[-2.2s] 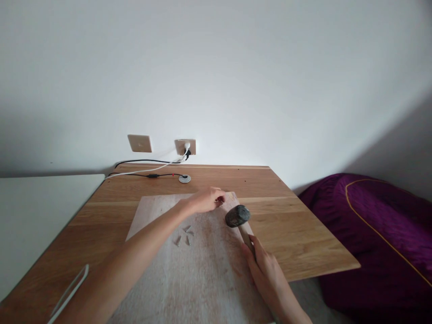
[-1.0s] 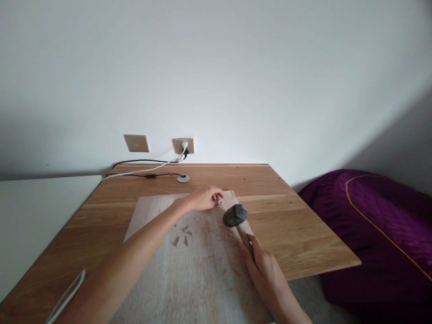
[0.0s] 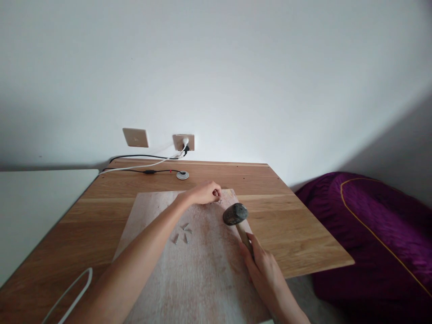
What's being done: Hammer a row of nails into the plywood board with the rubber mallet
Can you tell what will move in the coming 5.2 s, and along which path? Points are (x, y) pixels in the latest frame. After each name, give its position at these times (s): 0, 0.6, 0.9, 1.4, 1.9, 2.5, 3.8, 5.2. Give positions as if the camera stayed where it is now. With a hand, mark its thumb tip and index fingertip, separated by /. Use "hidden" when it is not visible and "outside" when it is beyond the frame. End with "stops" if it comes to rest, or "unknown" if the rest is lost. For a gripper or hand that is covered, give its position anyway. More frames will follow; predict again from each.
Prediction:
rubber mallet with wooden handle: (243, 233) (243, 234) (243, 234) (242, 233) (242, 233) (243, 233) (243, 234) (246, 212)
left hand: (217, 199)/(220, 201) (217, 200)/(221, 202) (218, 200)/(221, 202) (218, 200)/(221, 202) (220, 205)/(220, 203) (221, 204)/(221, 203) (218, 204)/(222, 204) (224, 206)/(221, 203)
right hand: (243, 241)/(238, 239) (243, 242)/(238, 238) (243, 242)/(238, 238) (243, 241)/(238, 238) (243, 242)/(239, 238) (243, 242)/(239, 238) (242, 242)/(238, 237) (242, 215)/(243, 219)

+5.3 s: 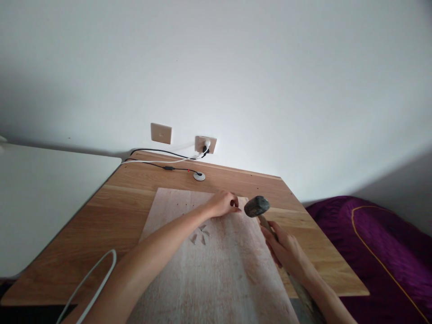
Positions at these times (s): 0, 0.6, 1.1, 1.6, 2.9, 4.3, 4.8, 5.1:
rubber mallet with wooden handle: (265, 223) (263, 215) (263, 219) (263, 220) (263, 240) stops
left hand: (239, 212)/(237, 209) (240, 216)/(239, 205) (237, 214)/(237, 208) (239, 210)/(238, 210) (205, 216)/(207, 225) (207, 220)/(209, 224) (231, 204)/(232, 203) (231, 202)/(232, 198)
right hand: (262, 226)/(260, 229) (258, 218)/(257, 222) (261, 223)/(258, 226) (261, 223)/(257, 225) (263, 245)/(256, 240) stops

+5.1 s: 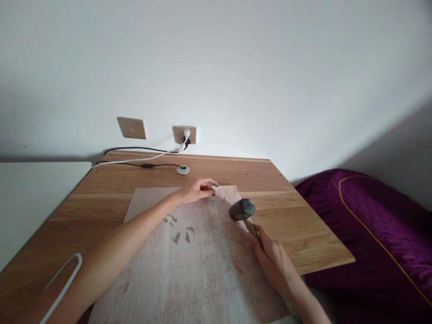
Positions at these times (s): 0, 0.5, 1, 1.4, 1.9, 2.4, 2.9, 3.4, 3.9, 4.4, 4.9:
small silver nail strip: (215, 187) (214, 190) (208, 181) (210, 171) stops
left hand: (216, 194)/(218, 189) (216, 197)/(215, 193) (211, 186)/(209, 181) (213, 175)/(214, 171) (214, 171)/(217, 167) (213, 173)/(212, 170) (211, 171)/(209, 170) (212, 173)/(211, 170) (215, 172)/(210, 169) (215, 168)/(214, 169) (217, 170)/(207, 168)

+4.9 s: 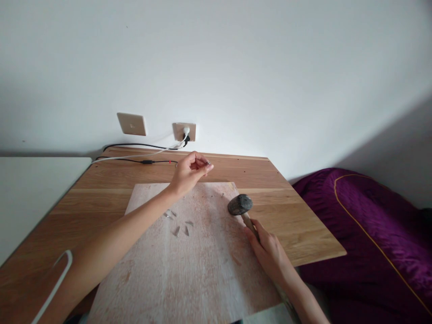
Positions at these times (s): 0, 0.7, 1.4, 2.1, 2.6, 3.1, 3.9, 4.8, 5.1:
rubber mallet with wooden handle: (248, 222) (248, 223) (248, 222) (248, 223) (248, 223) (248, 223) (232, 203) stops
small silver nail strip: (209, 165) (211, 172) (213, 190) (214, 193) (214, 193) (213, 195) (211, 194) stops
left hand: (216, 166)/(206, 164) (216, 175)/(212, 173) (211, 195)/(215, 195) (212, 196)/(214, 197) (211, 196)/(216, 193) (212, 196)/(213, 196) stops
right hand: (247, 227)/(241, 224) (247, 227)/(241, 225) (247, 227)/(241, 224) (246, 227)/(242, 225) (246, 228)/(243, 225) (247, 228)/(243, 224) (229, 207)/(228, 209) stops

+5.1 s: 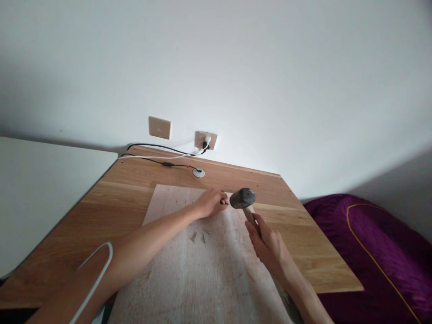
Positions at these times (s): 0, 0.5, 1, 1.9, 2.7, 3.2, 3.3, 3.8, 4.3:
rubber mallet with wooden handle: (250, 217) (244, 216) (249, 217) (250, 214) (253, 223) (253, 239) stops
left hand: (224, 205)/(226, 208) (223, 205)/(226, 208) (223, 206)/(227, 206) (226, 205)/(228, 206) (227, 208)/(229, 193) (193, 204)/(198, 207) (183, 213)/(187, 213) (193, 204)/(197, 205) (215, 201)/(219, 205)
right hand: (246, 221)/(243, 221) (244, 221)/(240, 222) (245, 220)/(242, 222) (247, 216)/(243, 217) (248, 228)/(245, 228) (251, 245)/(246, 241) stops

